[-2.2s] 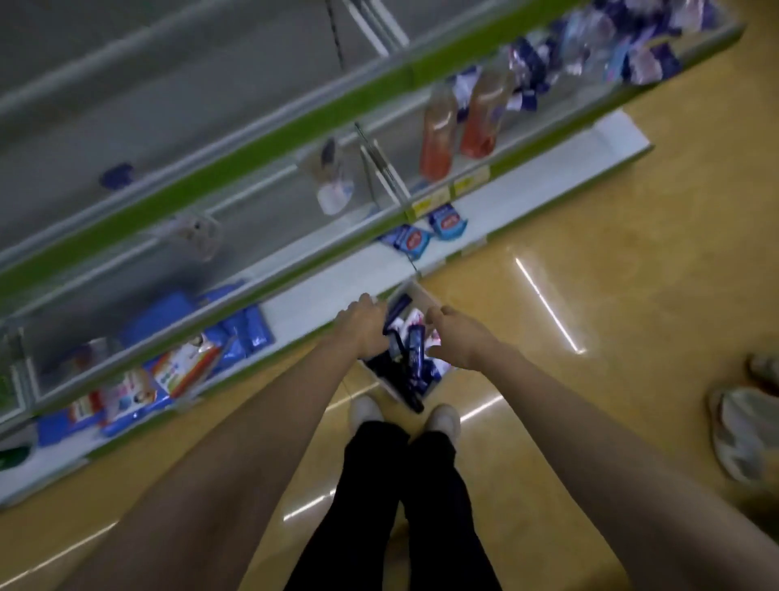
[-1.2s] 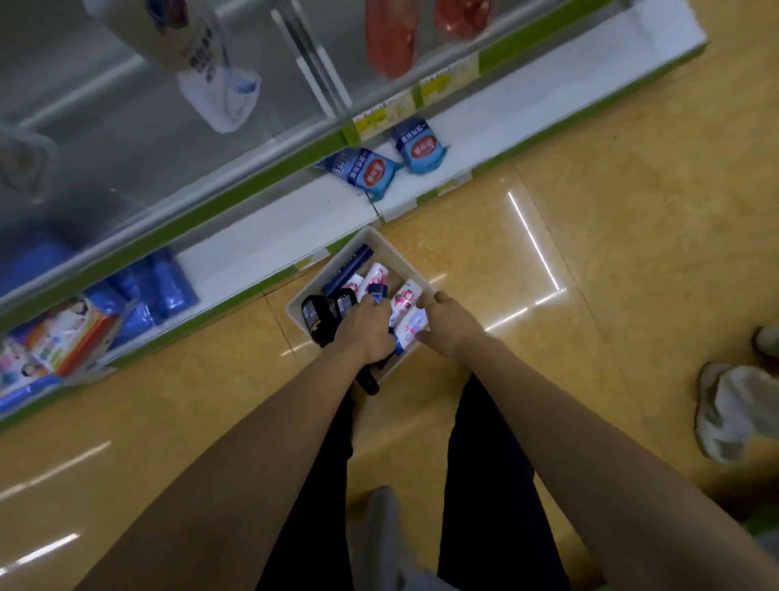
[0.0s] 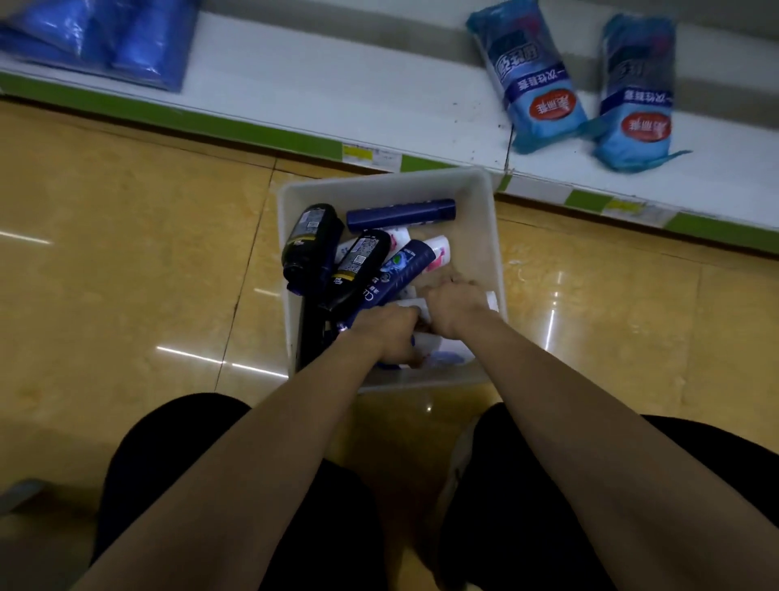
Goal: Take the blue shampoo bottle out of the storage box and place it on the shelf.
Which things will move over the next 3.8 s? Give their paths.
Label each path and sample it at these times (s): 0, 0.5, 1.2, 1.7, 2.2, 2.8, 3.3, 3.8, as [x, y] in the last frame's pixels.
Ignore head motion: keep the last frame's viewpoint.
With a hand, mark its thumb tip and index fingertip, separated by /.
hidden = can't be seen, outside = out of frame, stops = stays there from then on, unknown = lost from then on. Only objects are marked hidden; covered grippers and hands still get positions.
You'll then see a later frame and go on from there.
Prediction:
white and pink Head & Shoulders bottle with blue cap: [432, 351] [376, 351] hidden hidden hidden hidden hidden hidden
white and pink Head & Shoulders bottle with blue cap: [436, 310] [425, 277] hidden hidden hidden hidden hidden hidden
left hand: [423, 361]/[417, 323] [384, 362]/[331, 282] unknown
right hand: [433, 314]/[429, 285] [409, 315]/[444, 224] unknown

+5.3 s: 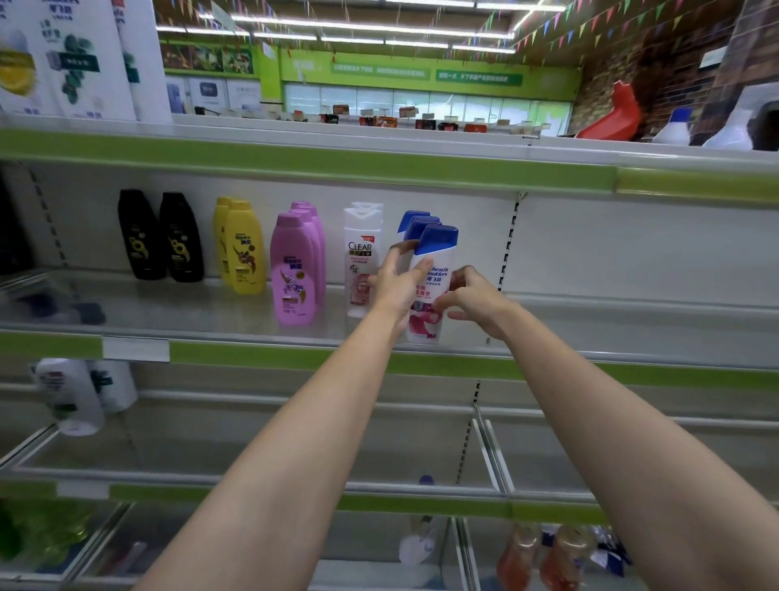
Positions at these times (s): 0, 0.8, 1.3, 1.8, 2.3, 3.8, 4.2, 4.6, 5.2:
left hand: [440, 259]/[428, 243] [431, 277]/[406, 256] [431, 416]/[424, 408] outside outside outside outside outside outside/[321, 579]
right hand: [432, 305]/[443, 283] [450, 307]/[463, 290] [453, 445]/[452, 421] outside outside outside outside outside outside/[358, 566]

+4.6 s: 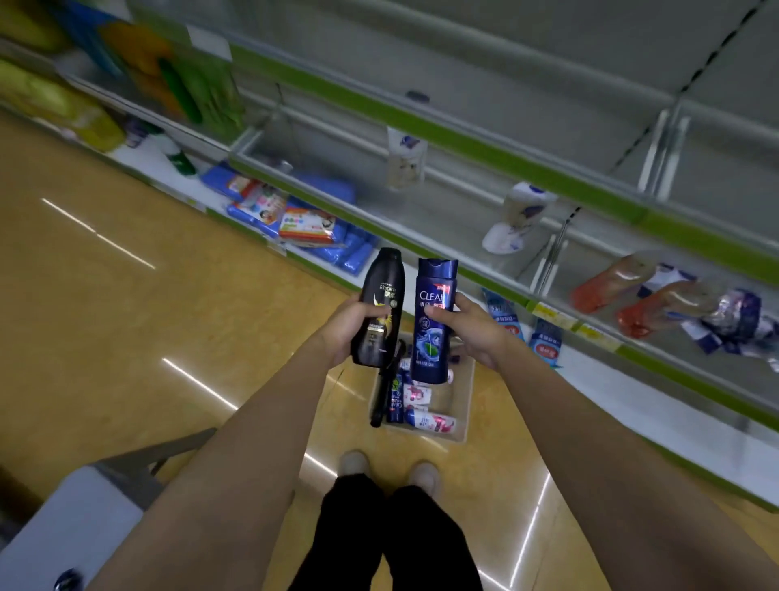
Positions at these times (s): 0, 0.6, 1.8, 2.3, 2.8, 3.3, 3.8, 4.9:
black shampoo bottle with gold print: [379, 307] [361, 138] outside outside outside outside outside outside
dark blue Clear shampoo bottle: [432, 320] [436, 156] outside outside outside outside outside outside
left hand: [391, 313]/[389, 300] [392, 139]/[382, 126] unknown
right hand: [423, 309]/[427, 298] [422, 130]/[425, 121] unknown

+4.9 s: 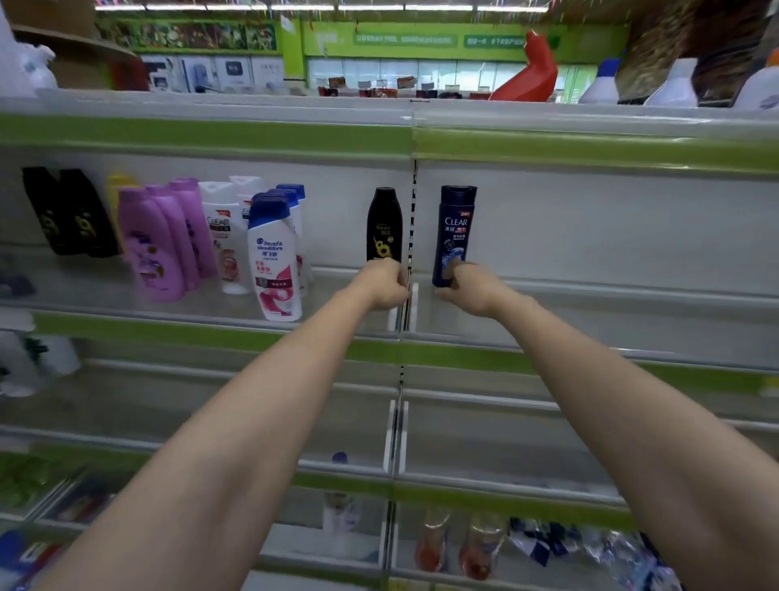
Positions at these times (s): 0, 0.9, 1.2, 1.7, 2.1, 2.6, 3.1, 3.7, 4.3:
black shampoo bottle with gold print: [385, 234] [385, 234] [385, 234] [385, 234] [385, 234] [383, 236] [380, 249] [283, 283] [13, 244]
left hand: [404, 288]/[405, 288] [163, 477]/[168, 473] [207, 445]/[209, 431] [296, 392]/[297, 379] [354, 329]/[341, 298] [370, 275]/[348, 255] [363, 285]/[353, 269] [262, 310]/[273, 312] outside/[10, 285]
right hand: [435, 288]/[447, 277] [195, 484]/[216, 441] [229, 451]/[247, 411] [320, 399]/[335, 363] [361, 319]/[378, 295] [377, 253]/[406, 235] [371, 267]/[387, 252] [273, 308]/[294, 280] [9, 266]/[37, 249]

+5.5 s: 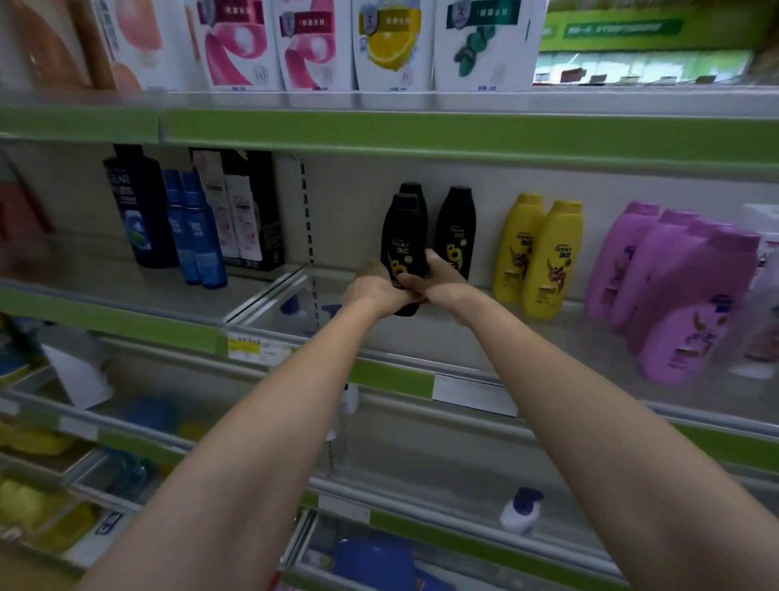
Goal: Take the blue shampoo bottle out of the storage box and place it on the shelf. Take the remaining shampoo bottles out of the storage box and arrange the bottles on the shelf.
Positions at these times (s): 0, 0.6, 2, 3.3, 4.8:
left hand: [422, 291]/[385, 269] [453, 296]/[425, 282] outside outside outside
right hand: [397, 276]/[405, 263] [469, 311]/[484, 301] outside outside outside

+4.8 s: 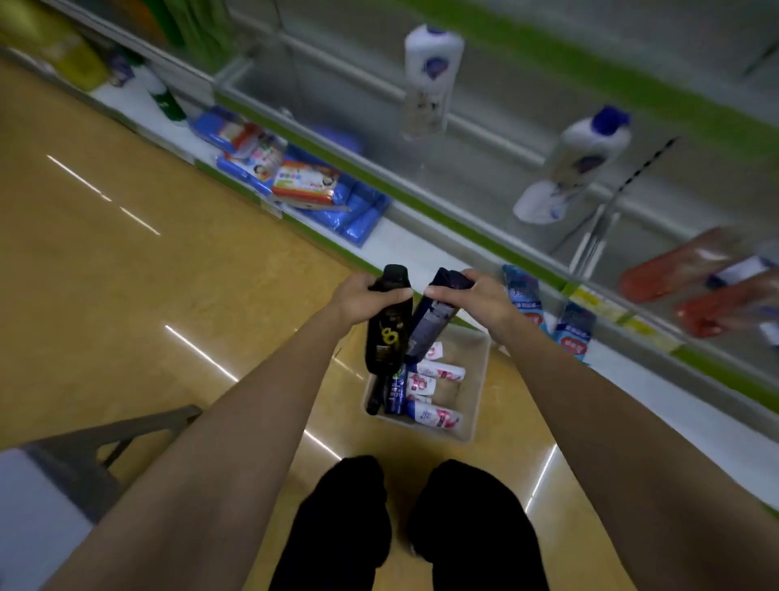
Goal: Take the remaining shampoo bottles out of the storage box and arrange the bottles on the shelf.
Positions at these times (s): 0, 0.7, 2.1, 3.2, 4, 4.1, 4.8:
black shampoo bottle with gold print: [388, 319] outside hidden hidden hidden hidden hidden
dark blue Clear shampoo bottle: [436, 314] outside hidden hidden hidden hidden hidden
left hand: [412, 292]/[398, 296] outside unknown
right hand: [424, 292]/[440, 285] outside unknown

